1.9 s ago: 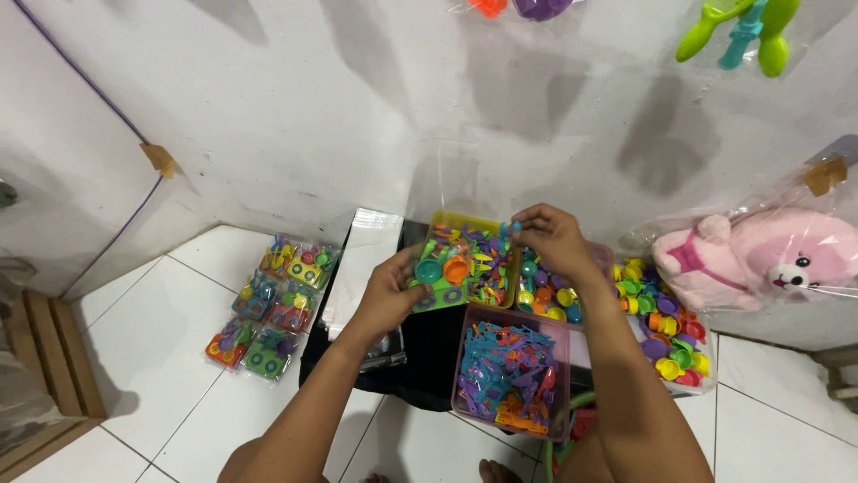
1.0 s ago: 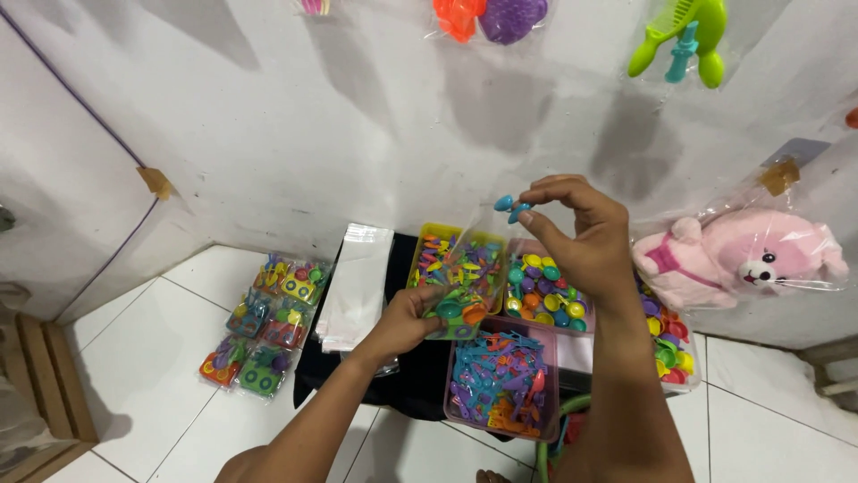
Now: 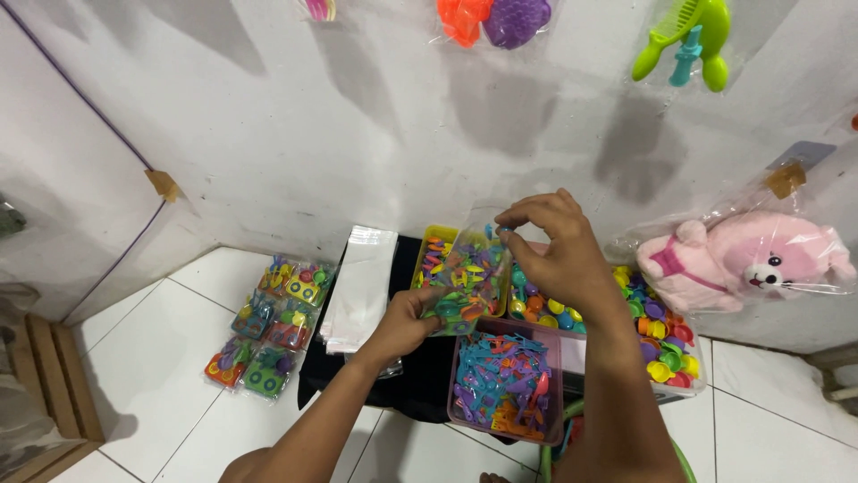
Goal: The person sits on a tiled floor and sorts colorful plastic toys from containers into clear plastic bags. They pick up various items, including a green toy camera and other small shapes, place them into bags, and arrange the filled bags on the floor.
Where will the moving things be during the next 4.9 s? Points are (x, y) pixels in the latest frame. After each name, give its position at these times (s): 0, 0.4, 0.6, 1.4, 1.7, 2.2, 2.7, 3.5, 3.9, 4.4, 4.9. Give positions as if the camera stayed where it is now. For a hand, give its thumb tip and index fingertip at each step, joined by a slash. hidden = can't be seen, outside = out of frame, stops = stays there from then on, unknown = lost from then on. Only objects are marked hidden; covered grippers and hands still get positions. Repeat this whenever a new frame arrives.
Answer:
clear plastic bag with green toy stove: (469, 278) (464, 275) (459, 273) (458, 264) (452, 260) (451, 268) (431, 269) (434, 276) (432, 289) (425, 298) (440, 285)
small rounded blue toy pieces: (492, 232) (484, 238) (481, 240) (467, 250) (459, 246) (460, 253) (439, 254) (442, 264) (436, 274) hidden hidden
left hand: (450, 325)/(461, 290) (447, 321)/(455, 283) (445, 316)/(450, 277) (460, 304)/(450, 249) (456, 304)/(444, 244) (452, 311)/(439, 245) (431, 314)/(422, 251) (436, 322)/(426, 258) (434, 330)/(424, 269) (431, 335)/(419, 280) (441, 327)/(434, 268)
right hand: (508, 238)/(497, 225) (507, 224)/(505, 197) (517, 222)/(541, 170) (501, 259)/(494, 246) (525, 313)/(519, 304) (471, 367)/(465, 354) (495, 348)/(489, 344) (503, 351)/(495, 351) (530, 318)/(528, 314) (521, 322)/(523, 320) (520, 320)/(533, 317)

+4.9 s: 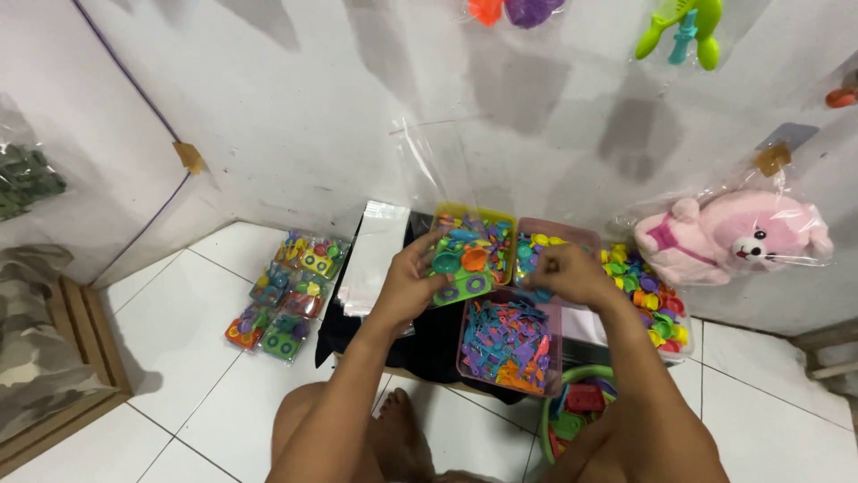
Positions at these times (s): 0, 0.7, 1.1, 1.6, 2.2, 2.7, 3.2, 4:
clear plastic bag with green toy stove: (454, 244) (459, 239) (474, 250) (481, 251) (481, 250) (473, 251) (480, 246) (494, 241)
bunch of blue toy utensils: (534, 291) (517, 286) (559, 223) (532, 165) (496, 203) (481, 200) (482, 182) (487, 227)
left hand: (455, 281)/(450, 229) (463, 279)/(462, 235) (457, 293)/(472, 252) (464, 297)/(482, 258) (461, 293)/(482, 252) (455, 294)/(472, 247) (471, 292)/(486, 237) (488, 281)/(490, 227)
right hand: (525, 283)/(537, 280) (522, 299)/(537, 287) (555, 234)/(562, 209) (531, 172)/(534, 135) (511, 202)/(503, 193) (498, 196)/(486, 190) (505, 195)/(496, 166) (525, 174)/(547, 111)

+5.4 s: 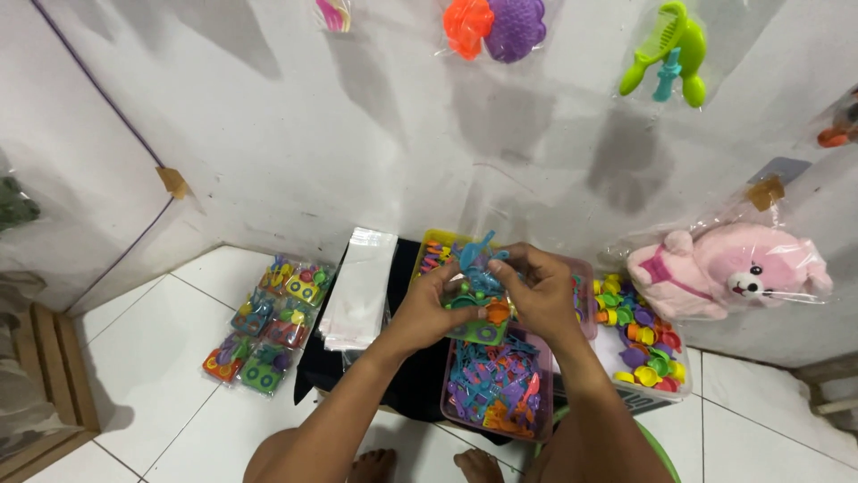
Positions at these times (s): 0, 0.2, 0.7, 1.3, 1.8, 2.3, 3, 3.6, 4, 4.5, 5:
clear plastic bag with green toy stove: (480, 279) (482, 274) (480, 279) (478, 274) (484, 274) (488, 270) (487, 265) stops
left hand: (495, 311)/(489, 274) (495, 309)/(486, 282) (492, 310)/(489, 275) (486, 304)/(478, 264) (487, 309)/(481, 259) (478, 308)/(471, 267) (488, 306)/(478, 273) (481, 301)/(472, 272) (479, 287)/(473, 260) (458, 260)/(458, 251) (460, 268)/(461, 250)
right hand: (489, 263)/(491, 260) (494, 259)/(495, 257) (498, 263)/(493, 253) (499, 274)/(503, 262) (502, 272)/(506, 261) (509, 270)/(513, 261) (510, 255)/(510, 244) (510, 265)/(508, 249) (505, 267)/(508, 253) (500, 262)/(498, 255) (506, 262)/(506, 255)

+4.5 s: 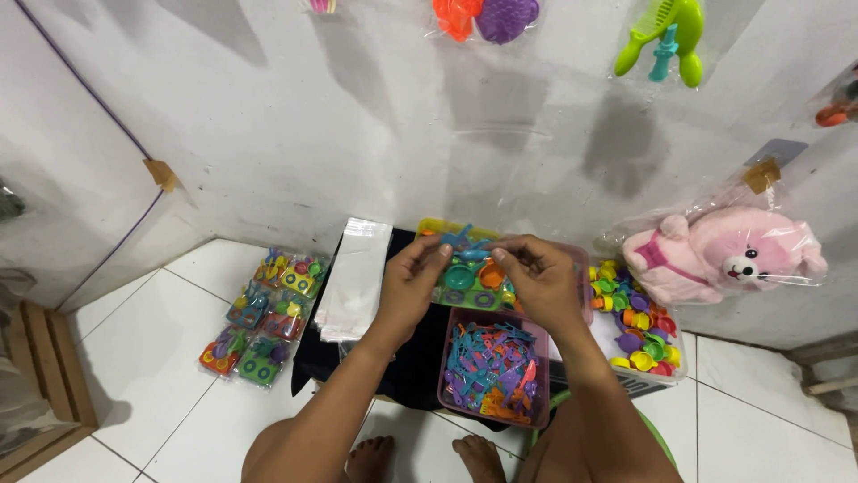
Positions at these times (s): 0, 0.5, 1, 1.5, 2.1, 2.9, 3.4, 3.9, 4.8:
clear plastic bag with green toy stove: (473, 255) (474, 252) (471, 253) (466, 256) (463, 240) (466, 247) stops
bunch of blue toy utensils: (463, 243) (461, 238) (465, 249) (461, 251) (447, 220) (456, 235) stops
left hand: (452, 249)/(452, 240) (454, 257)/(455, 239) (454, 245)/(456, 236) (452, 246)/(444, 225) (460, 257)/(447, 228) (440, 245)/(440, 239) (442, 252)/(438, 240) (438, 247)/(438, 244) (444, 253)/(437, 248)

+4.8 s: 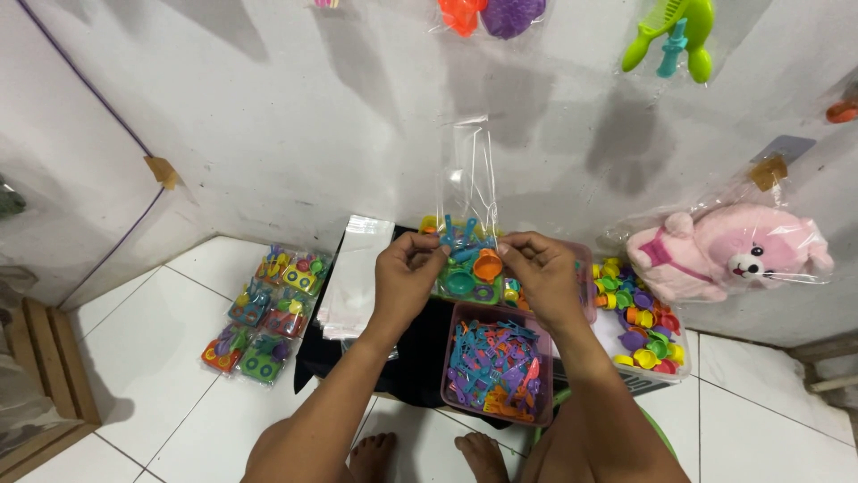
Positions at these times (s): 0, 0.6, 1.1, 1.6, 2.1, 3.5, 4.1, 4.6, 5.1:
clear plastic bag with green toy stove: (471, 250) (471, 248) (471, 249) (474, 251) (468, 249) (482, 264) (484, 268) (487, 270) (493, 274)
bunch of blue toy utensils: (459, 237) (460, 242) (461, 242) (463, 244) (461, 249) (474, 248) (478, 266) (482, 265) (486, 267)
left hand: (447, 250)/(439, 245) (448, 257)/(443, 245) (448, 258)/(443, 246) (451, 252)/(445, 243) (444, 236)/(444, 235) (484, 282)/(470, 226) (483, 297)/(485, 256) (482, 295)/(480, 250) (483, 297)/(481, 258)
right hand: (500, 244)/(496, 240) (504, 242)/(499, 235) (502, 240)/(496, 238) (502, 242)/(510, 239) (497, 245)/(507, 244) (511, 239)/(523, 222) (487, 250)/(497, 257) (493, 251)/(499, 251) (499, 253)/(504, 247)

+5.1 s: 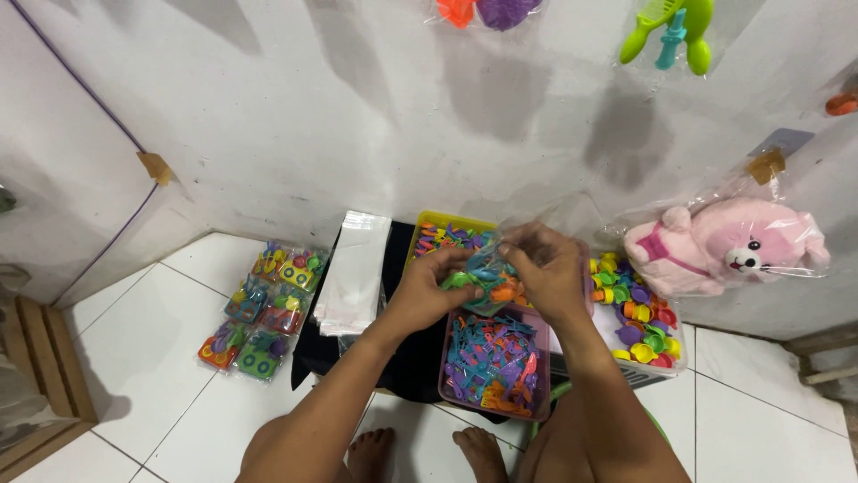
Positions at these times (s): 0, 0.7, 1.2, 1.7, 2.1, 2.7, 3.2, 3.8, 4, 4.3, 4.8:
clear plastic bag with green toy stove: (491, 270) (491, 270) (490, 271) (479, 255) (464, 256) (454, 267) (464, 270) (464, 267) (465, 265) (465, 264) (465, 273)
bunch of blue toy utensils: (484, 263) (485, 265) (486, 265) (475, 259) (461, 258) (450, 258) (458, 257) stops
left hand: (481, 293)/(479, 253) (486, 297)/(483, 258) (488, 292)/(482, 259) (464, 245)/(465, 243) (452, 232)/(461, 236) (439, 229)/(436, 233) (441, 239)/(416, 220) (441, 252)/(444, 232) (438, 250)/(442, 229) (438, 247)/(443, 233) (440, 241)/(440, 229)
right hand: (497, 248)/(502, 243) (494, 246)/(505, 244) (501, 237)/(511, 237) (499, 232)/(498, 233) (494, 238)/(495, 236) (491, 246)/(503, 218) (489, 246)/(495, 233) stops

